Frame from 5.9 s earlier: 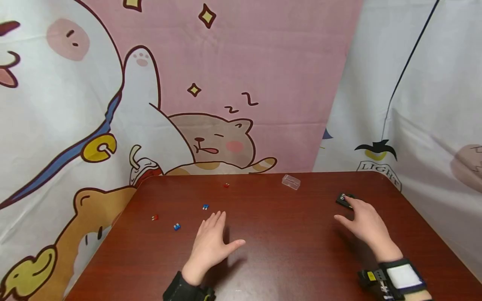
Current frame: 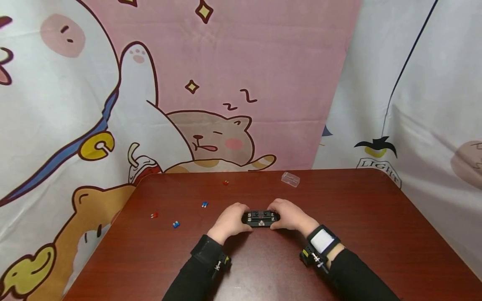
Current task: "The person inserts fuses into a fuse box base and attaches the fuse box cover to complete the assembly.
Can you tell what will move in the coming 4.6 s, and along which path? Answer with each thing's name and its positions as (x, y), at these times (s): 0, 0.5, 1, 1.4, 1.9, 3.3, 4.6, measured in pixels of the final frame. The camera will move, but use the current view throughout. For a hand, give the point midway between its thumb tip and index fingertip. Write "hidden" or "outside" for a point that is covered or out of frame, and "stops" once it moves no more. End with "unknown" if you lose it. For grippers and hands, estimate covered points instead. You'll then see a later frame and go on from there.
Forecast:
blue blade fuse: (175, 224) (175, 224) hidden hidden hidden hidden (191, 215)
left hand: (250, 224) (228, 222) (206, 221) (183, 219) (172, 224) (174, 223) (188, 219)

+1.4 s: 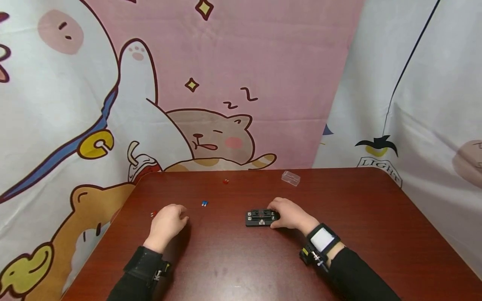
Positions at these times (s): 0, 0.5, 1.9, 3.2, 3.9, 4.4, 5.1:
blue blade fuse: hidden hidden hidden (191, 214) (217, 211) (236, 208) (257, 207)
left hand: (183, 218) (172, 223) (174, 222) (188, 218) (214, 213) (234, 210) (255, 208)

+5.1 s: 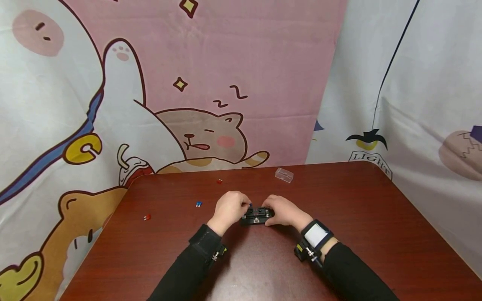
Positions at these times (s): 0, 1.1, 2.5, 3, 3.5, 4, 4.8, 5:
blue blade fuse: (250, 206) hidden hidden hidden hidden hidden hidden (261, 209)
left hand: (249, 206) (261, 206) (260, 208) (261, 208) (260, 209) (260, 210) (260, 207) (256, 205)

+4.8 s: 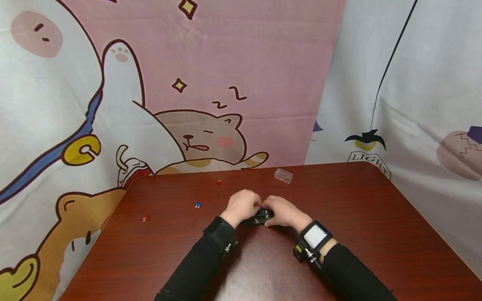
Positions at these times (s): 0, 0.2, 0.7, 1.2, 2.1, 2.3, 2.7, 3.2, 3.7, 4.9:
left hand: (260, 208) (255, 206) (236, 205) (221, 204) (204, 200) (201, 200) (197, 202) (197, 204) stops

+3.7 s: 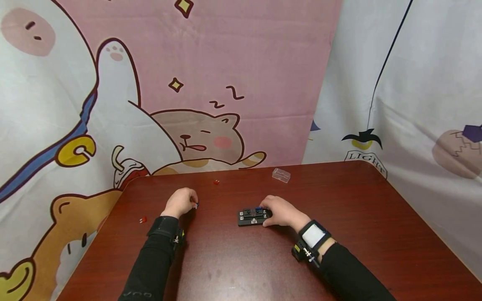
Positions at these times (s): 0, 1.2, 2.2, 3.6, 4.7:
blue blade fuse: (196, 206) (196, 206) (199, 206) (235, 205) (255, 210)
left hand: (193, 206) (192, 206) (195, 206) (232, 206) (253, 210)

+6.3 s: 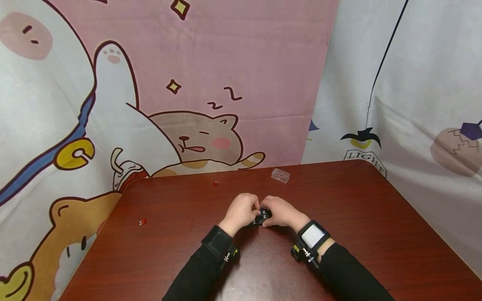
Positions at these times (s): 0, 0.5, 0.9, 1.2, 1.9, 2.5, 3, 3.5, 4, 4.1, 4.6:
left hand: (259, 214) (259, 214) (259, 215) (259, 216) (259, 216) (259, 217) (258, 216) (236, 211) (207, 209) (200, 208) (172, 208)

